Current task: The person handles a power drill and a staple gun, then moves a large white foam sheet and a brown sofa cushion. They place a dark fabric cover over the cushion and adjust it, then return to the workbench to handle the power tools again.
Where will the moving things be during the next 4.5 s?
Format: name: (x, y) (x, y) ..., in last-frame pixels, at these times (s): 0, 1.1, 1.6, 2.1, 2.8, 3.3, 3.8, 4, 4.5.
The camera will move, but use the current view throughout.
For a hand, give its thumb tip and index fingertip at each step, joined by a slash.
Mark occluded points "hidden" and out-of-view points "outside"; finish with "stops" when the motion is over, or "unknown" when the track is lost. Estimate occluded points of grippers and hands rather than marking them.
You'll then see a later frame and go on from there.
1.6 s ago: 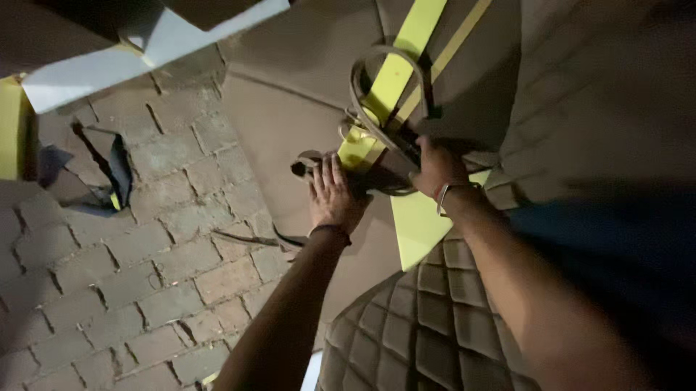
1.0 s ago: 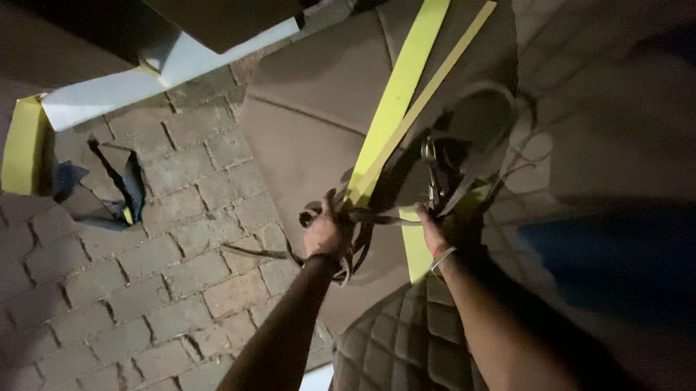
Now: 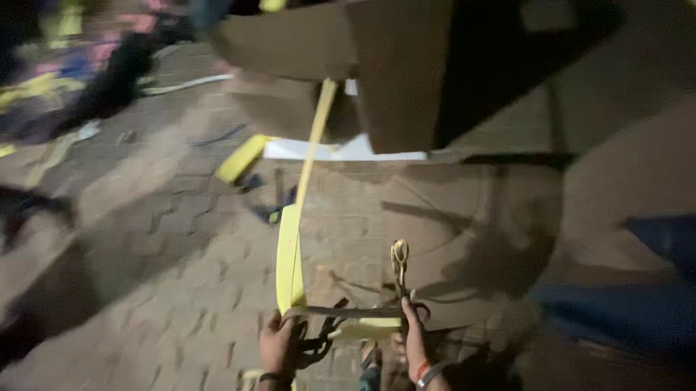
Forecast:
bundle of yellow foam strips and brown piping: (291, 277) outside outside outside outside stops
brass-handled scissors: (400, 274) outside outside outside outside outside outside outside outside
yellow foam triangle: (372, 328) outside outside outside outside outside outside stops
left hand: (296, 315)/(296, 308) outside outside outside outside outside outside outside outside
right hand: (408, 300)/(400, 320) outside outside outside outside outside outside outside outside

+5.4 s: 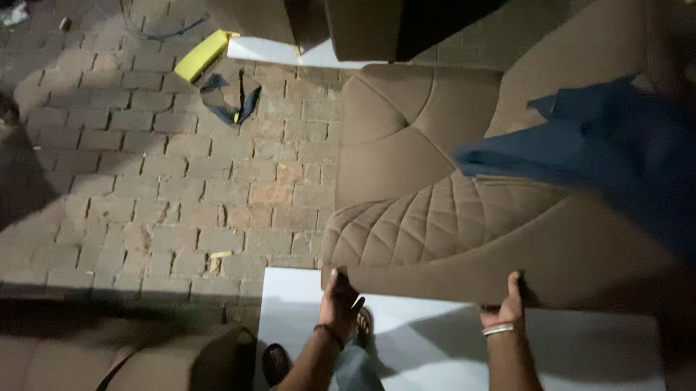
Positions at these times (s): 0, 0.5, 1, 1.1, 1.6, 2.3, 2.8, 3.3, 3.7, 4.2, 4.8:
brown quilted armchair: (495, 190) (488, 182) (356, 183) (327, 175) (340, 182) stops
dark blue fabric with brown reverse: (598, 152) (598, 152) (598, 152) (598, 152) (424, 218) (359, 294) (290, 259) (331, 213) (372, 224) (454, 123) (388, 220)
left hand: (332, 274)/(349, 273) (319, 203)/(343, 203) (185, 128)/(208, 136) (167, 155)/(192, 154) (216, 245)/(239, 240) (270, 232)/(283, 228) (61, 59)/(80, 52) (258, 152)/(279, 156) (347, 223)/(358, 223) (311, 137)/(322, 132) (325, 247)/(333, 249)
right hand: (516, 273)/(507, 288) (520, 240)/(517, 252) (294, 209)/(302, 210) (261, 213)/(265, 214) (379, 251)/(412, 230) (294, 294)/(302, 297) (378, 301)/(394, 282) (370, 245)/(406, 219) (376, 251)/(377, 253) (499, 60)/(515, 15) (363, 257)/(367, 255)

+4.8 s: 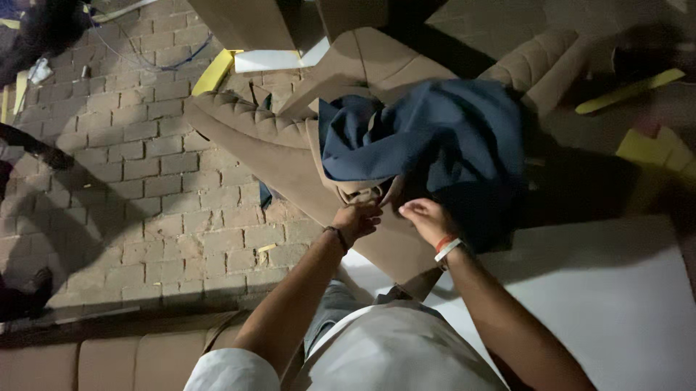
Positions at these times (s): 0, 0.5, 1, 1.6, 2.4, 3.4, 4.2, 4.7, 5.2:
dark blue fabric with brown reverse: (430, 147) (417, 144) (350, 109) (386, 5) (362, 142) (398, 117) (373, 162) (382, 193) (378, 176)
left hand: (370, 202)/(376, 204) (374, 226)/(376, 231) (353, 118)/(373, 129) (219, 57)/(235, 46) (320, 176)/(329, 178) (327, 215)/(329, 212) (323, 231)/(325, 228) (317, 247)/(318, 247) (294, 229)/(291, 223)
right hand: (404, 201)/(407, 200) (435, 147)/(423, 145) (378, 121)/(369, 107) outside/(651, 14) (451, 211)/(450, 211) (586, 23)/outside (427, 221)/(432, 223) (413, 290)/(414, 295) (420, 292)/(419, 284)

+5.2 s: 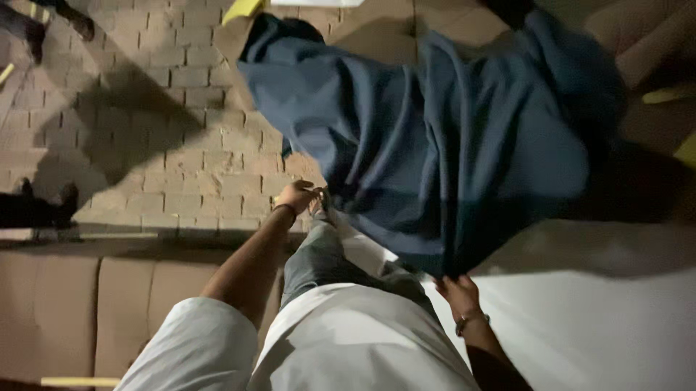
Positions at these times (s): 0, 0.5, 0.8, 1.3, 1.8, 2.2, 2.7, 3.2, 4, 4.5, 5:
dark blue fabric with brown reverse: (435, 141) (445, 174) (416, 157) (392, 140) (398, 159) (415, 166) (430, 147) (432, 131) (421, 136) (460, 94) (443, 119)
left hand: (321, 185)/(317, 178) (274, 103)/(276, 106) (256, 94)/(245, 82) (230, 29)/(232, 28) (218, 32)/(206, 23) (380, 249)/(388, 242) (436, 271)/(435, 247) (427, 274)/(427, 237) (422, 244)/(394, 240) (418, 240)/(383, 238) (422, 240)/(384, 237)
right hand: (441, 271)/(441, 263) (451, 309)/(450, 317) (444, 324)/(444, 333) unknown

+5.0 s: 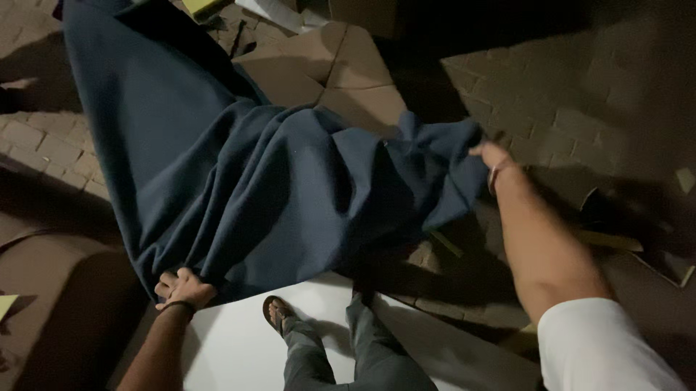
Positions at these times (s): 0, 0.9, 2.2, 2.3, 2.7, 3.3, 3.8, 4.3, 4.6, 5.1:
dark blue fabric with brown reverse: (266, 179) (280, 180) (210, 199) (208, 200) (207, 202) (190, 210) (189, 207) (190, 210) (197, 210) (165, 210)
left hand: (218, 287)/(186, 270) (219, 281)/(178, 270) (199, 274)/(197, 275) (202, 276)/(202, 275) (234, 268)/(241, 269) (211, 267)/(210, 266) (228, 274)/(221, 272) (231, 280)/(220, 287) (229, 280)/(220, 288) (191, 285)/(188, 284)
right hand: (466, 139)/(475, 143) (527, 151)/(538, 144) (222, 269)/(205, 258) (221, 271)/(206, 258) (223, 263)/(223, 258) (220, 267)/(220, 259) (219, 271)/(220, 263) (213, 278)/(215, 273) (213, 280)/(213, 276) (207, 284)/(200, 274)

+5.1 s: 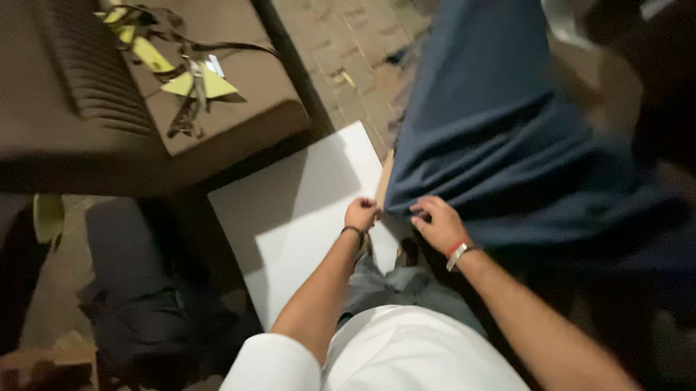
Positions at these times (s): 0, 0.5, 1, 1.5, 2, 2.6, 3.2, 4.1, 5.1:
dark blue fabric with brown reverse: (517, 168) (472, 120) (472, 120) (472, 120) (472, 120) (472, 120) (472, 120) hidden hidden
left hand: (383, 203)/(377, 199) (324, 194)/(320, 191) (255, 187)/(255, 184) (209, 171)/(210, 168) (222, 156)/(223, 155) (261, 60)/(263, 61) (175, 89)/(178, 90) (27, 251)/(22, 248) outside
right hand: (413, 219)/(412, 207) (386, 180)/(384, 172) (330, 171)/(327, 168) (260, 150)/(259, 147) (307, 97)/(303, 94) (361, 11)/(358, 14) (242, 27)/(242, 32) outside/(4, 131) outside

